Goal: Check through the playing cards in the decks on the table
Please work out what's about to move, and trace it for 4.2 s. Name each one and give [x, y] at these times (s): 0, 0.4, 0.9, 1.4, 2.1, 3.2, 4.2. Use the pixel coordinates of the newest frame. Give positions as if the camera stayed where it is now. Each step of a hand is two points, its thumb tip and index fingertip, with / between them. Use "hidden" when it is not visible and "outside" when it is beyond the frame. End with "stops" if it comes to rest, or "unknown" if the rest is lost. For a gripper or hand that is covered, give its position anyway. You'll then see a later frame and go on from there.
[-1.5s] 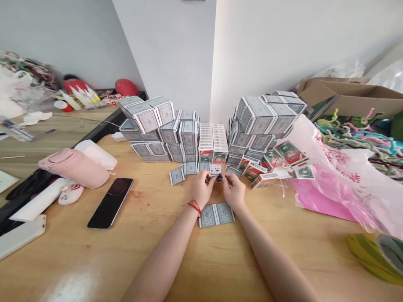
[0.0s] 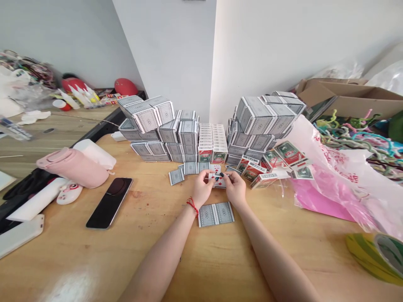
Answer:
left hand: [217, 179]/[215, 173] [217, 181]/[216, 177] [215, 178]/[213, 174] [213, 177]/[213, 174] [211, 174]/[212, 179] [207, 176]/[209, 182] [208, 177]/[212, 179]

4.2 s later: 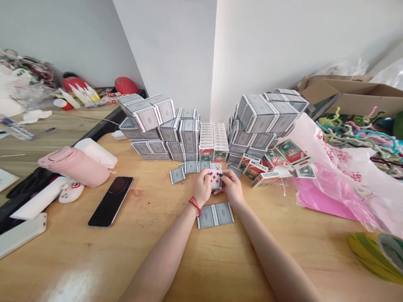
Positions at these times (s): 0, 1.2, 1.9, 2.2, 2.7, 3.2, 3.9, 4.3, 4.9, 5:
right hand: [221, 176]/[221, 175] [224, 176]/[223, 173] [223, 177]/[223, 173] [224, 176]/[223, 173] [224, 176]/[223, 173] [224, 177]/[223, 174] [223, 177]/[223, 175] [221, 178]/[221, 177] [221, 175]/[216, 177] [219, 176]/[214, 178]

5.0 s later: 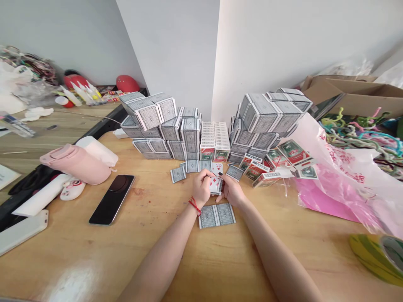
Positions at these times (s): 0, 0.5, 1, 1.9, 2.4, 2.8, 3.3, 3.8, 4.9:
left hand: [209, 178]/[214, 180] [207, 176]/[217, 183] [204, 174]/[210, 186] [218, 176]/[218, 174] [219, 178]/[220, 179] [220, 179]/[220, 179] [218, 175]/[218, 175] stops
right hand: [220, 176]/[215, 178] [219, 182]/[214, 183] [218, 186]/[214, 186] [215, 181]/[214, 181] [213, 184]/[214, 191] [214, 183]/[215, 192] [216, 180]/[217, 188] [220, 177]/[221, 182] [226, 176]/[223, 178]

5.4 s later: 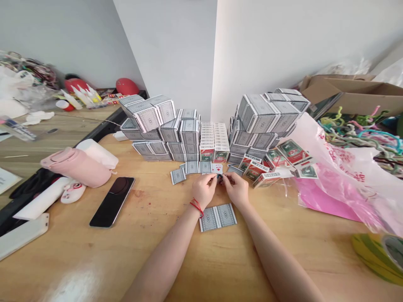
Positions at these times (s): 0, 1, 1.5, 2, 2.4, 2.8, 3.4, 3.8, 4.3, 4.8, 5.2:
left hand: [216, 178]/[218, 177] [209, 176]/[214, 171] [215, 177]/[216, 176] [211, 180]/[219, 175] [216, 179]/[219, 176] [216, 177]/[213, 178] [210, 175]/[214, 173] [206, 175]/[213, 172] [213, 176]/[214, 175] [206, 175]/[213, 171] [209, 175]/[214, 171]

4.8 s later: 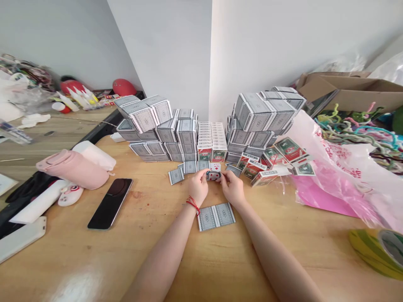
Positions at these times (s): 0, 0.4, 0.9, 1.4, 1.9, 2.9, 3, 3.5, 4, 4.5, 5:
folded playing cards with red diamonds: [213, 175] [215, 174] [215, 172] [216, 173] [214, 174] [216, 179] [216, 179] [216, 175] [221, 170] [221, 172] [220, 175]
left hand: [205, 175]/[211, 171] [207, 174]/[212, 170] [211, 177]/[211, 167] [211, 179]/[210, 165] [208, 175]/[211, 168] [210, 174]/[214, 170] [209, 174]/[214, 170] [206, 173]/[207, 169] [208, 172]/[205, 170] [220, 183]/[217, 183] [223, 183]/[221, 168]
right hand: [222, 177]/[219, 176] [221, 176]/[222, 174] [221, 178]/[221, 173] [221, 179]/[219, 175] [222, 179]/[217, 175] [221, 174]/[217, 175] [221, 174]/[217, 175] [223, 171]/[218, 172] [235, 167]/[230, 166] [228, 171]/[227, 166] [226, 170]/[225, 166]

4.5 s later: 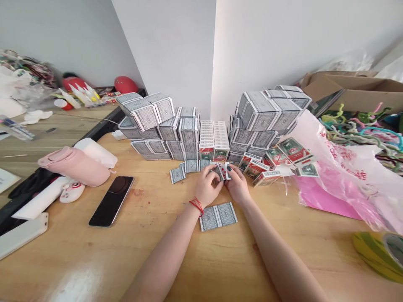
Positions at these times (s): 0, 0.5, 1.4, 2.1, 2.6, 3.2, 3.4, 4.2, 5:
left hand: [222, 182]/[219, 183] [225, 183]/[223, 168] stops
right hand: [230, 170]/[229, 166] [228, 170]/[227, 165] [225, 172]/[224, 166] [224, 173]/[224, 166] [224, 173]/[225, 166] [225, 173]/[225, 166] [224, 173]/[224, 166] stops

